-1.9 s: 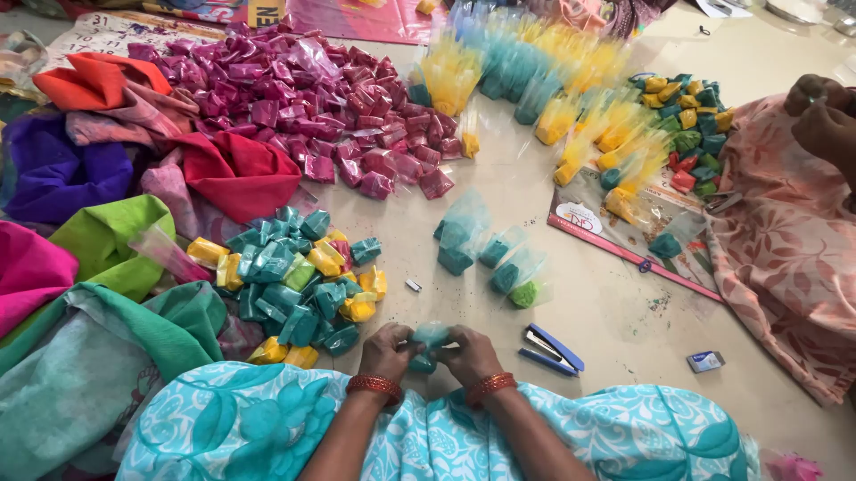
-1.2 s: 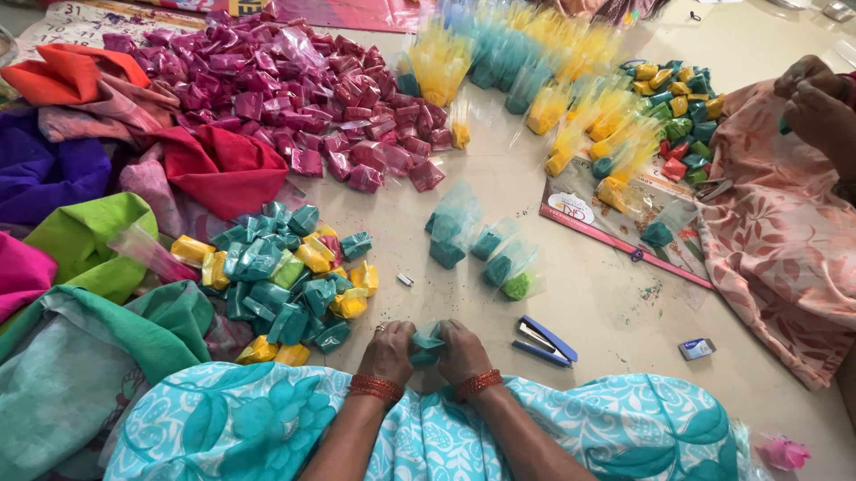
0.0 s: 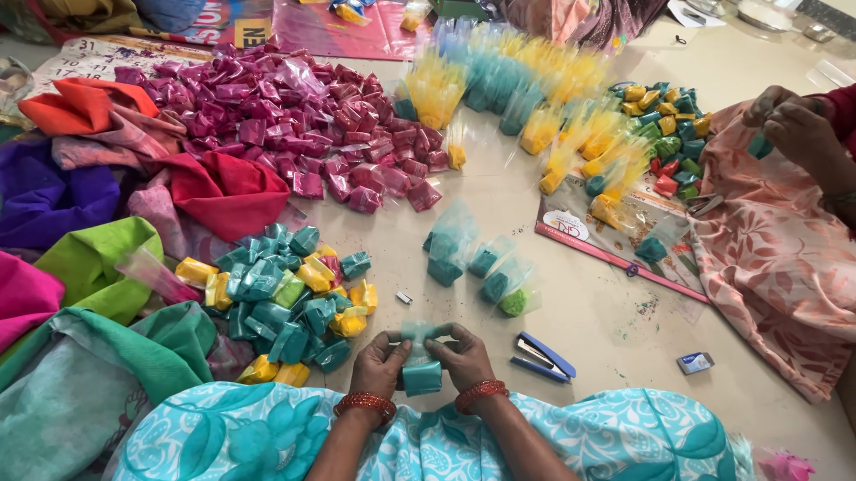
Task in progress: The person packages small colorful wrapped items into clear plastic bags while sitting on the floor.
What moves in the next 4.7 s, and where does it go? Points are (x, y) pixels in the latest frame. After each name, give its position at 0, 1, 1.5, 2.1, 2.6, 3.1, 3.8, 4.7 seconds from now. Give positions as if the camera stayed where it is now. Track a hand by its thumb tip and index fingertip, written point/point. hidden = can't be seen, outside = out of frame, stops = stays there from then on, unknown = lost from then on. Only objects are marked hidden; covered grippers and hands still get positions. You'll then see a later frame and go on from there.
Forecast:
left hand: (408, 342)/(412, 339) (407, 348)/(408, 340) (406, 349)/(406, 345) (397, 351)/(407, 344) (402, 351)/(401, 333) (402, 346)/(407, 337) (406, 353)/(408, 345) (409, 367)/(408, 361)
right hand: (430, 342)/(431, 335) (431, 345)/(427, 329) (426, 350)/(425, 340) (436, 346)/(431, 342) (427, 354)/(424, 336) (430, 351)/(428, 345) (433, 356)/(426, 350) (425, 367)/(424, 362)

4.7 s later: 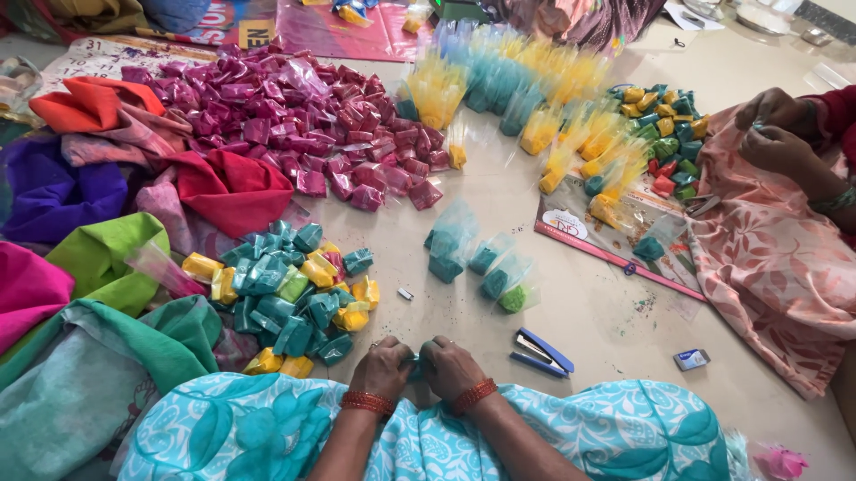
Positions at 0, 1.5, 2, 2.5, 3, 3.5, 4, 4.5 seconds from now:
clear bag of teal powder: (415, 363) (422, 367) (426, 367) (333, 300) (323, 299) stops
clear bag of teal powder: (447, 262) (447, 262) (447, 262) (447, 262) (447, 262) (444, 277) (439, 274) (434, 277)
blue stapler: (542, 353) (452, 352) (448, 360) (523, 355) stops
left hand: (411, 364)/(410, 358) (410, 361)/(415, 359) (406, 366)/(412, 361) (370, 330)/(362, 302) (407, 372)/(411, 359) (410, 369)/(409, 358) (410, 371)/(410, 363) (415, 363)/(415, 355)
right hand: (427, 364)/(425, 359) (434, 372)/(427, 350) (436, 370)/(431, 347) (479, 308)/(479, 299) (453, 262)/(457, 237) (470, 272)/(464, 267) (447, 268)/(438, 241) (443, 268)/(441, 260)

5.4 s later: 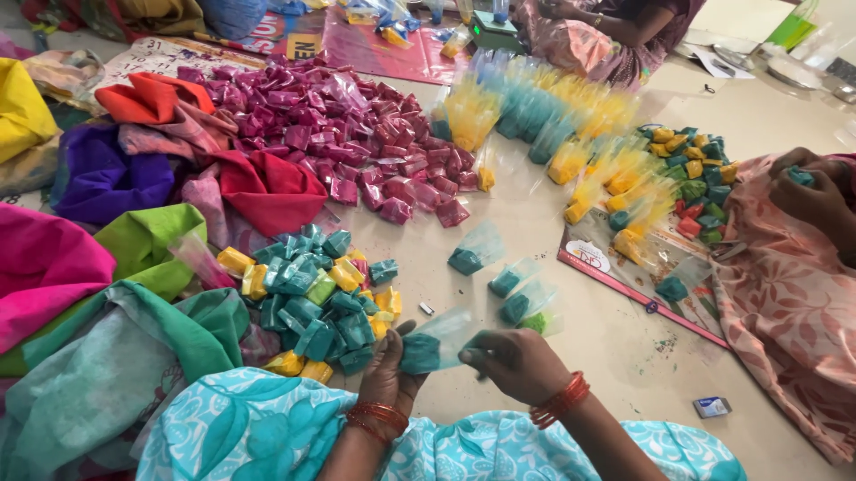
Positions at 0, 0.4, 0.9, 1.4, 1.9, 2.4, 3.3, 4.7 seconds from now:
clear bag of teal powder: (431, 349) (444, 358) (434, 366) (443, 376) (455, 369) (502, 326) (482, 338) (467, 363)
left hand: (389, 336)/(408, 328) (392, 337)/(421, 329) (402, 340)/(427, 336) (407, 338)/(450, 355) (436, 358)/(458, 354) (392, 346)/(407, 346) (403, 350)/(416, 352) (380, 349)/(401, 352)
right hand: (467, 358)/(466, 355) (475, 353)/(459, 345) (462, 376)/(446, 338) (486, 369)/(467, 364) (470, 371)/(473, 358) (521, 326)/(513, 317) (503, 340)/(500, 328) (472, 379)/(488, 361)

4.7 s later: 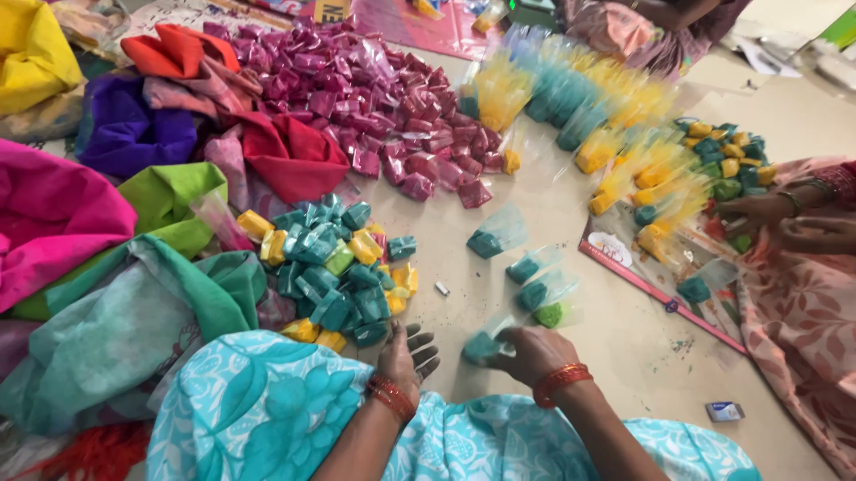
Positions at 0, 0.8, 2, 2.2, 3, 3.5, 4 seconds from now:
clear bag of teal powder: (484, 345) (482, 337) (529, 307) (483, 345) (493, 340) (483, 340) (477, 353)
left hand: (394, 324)/(414, 328) (384, 319)/(415, 327) (387, 316)/(419, 328) (385, 316)/(417, 327) (387, 317)/(418, 327) (390, 316)/(420, 327) (443, 320)/(467, 323)
right hand: (487, 361)/(504, 345) (489, 341)/(497, 340) (553, 305)/(551, 294) (487, 357)/(499, 348) (504, 336)/(507, 342) (489, 348)/(507, 337) (510, 347)/(511, 345)

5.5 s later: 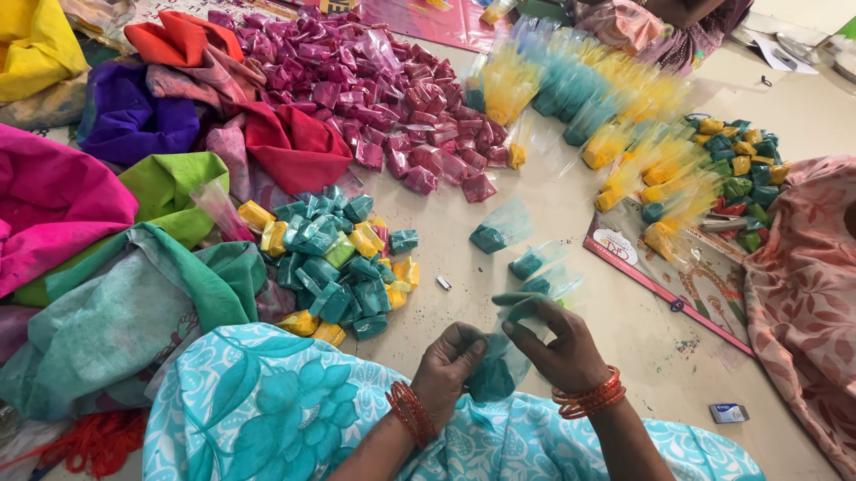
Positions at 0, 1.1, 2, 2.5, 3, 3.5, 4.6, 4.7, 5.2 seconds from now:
clear bag of teal powder: (494, 370) (491, 379) (501, 385) (471, 354) (481, 359) (463, 346) (462, 346) (464, 347) (455, 345)
left hand: (482, 343)/(485, 343) (484, 352)/(488, 344) (505, 365)/(507, 364) (453, 321)/(461, 319) (477, 330)/(481, 329) (458, 320)/(463, 316) (455, 343)/(449, 332) (450, 344)/(447, 333) (445, 344)/(446, 332)
right hand: (509, 331)/(511, 320) (525, 361)/(515, 355) (509, 338)/(510, 331) (498, 353)/(500, 349) (497, 350)/(503, 338) (497, 353)/(493, 343) (478, 352)/(483, 333) (473, 352)/(480, 337) (475, 344)/(473, 336)

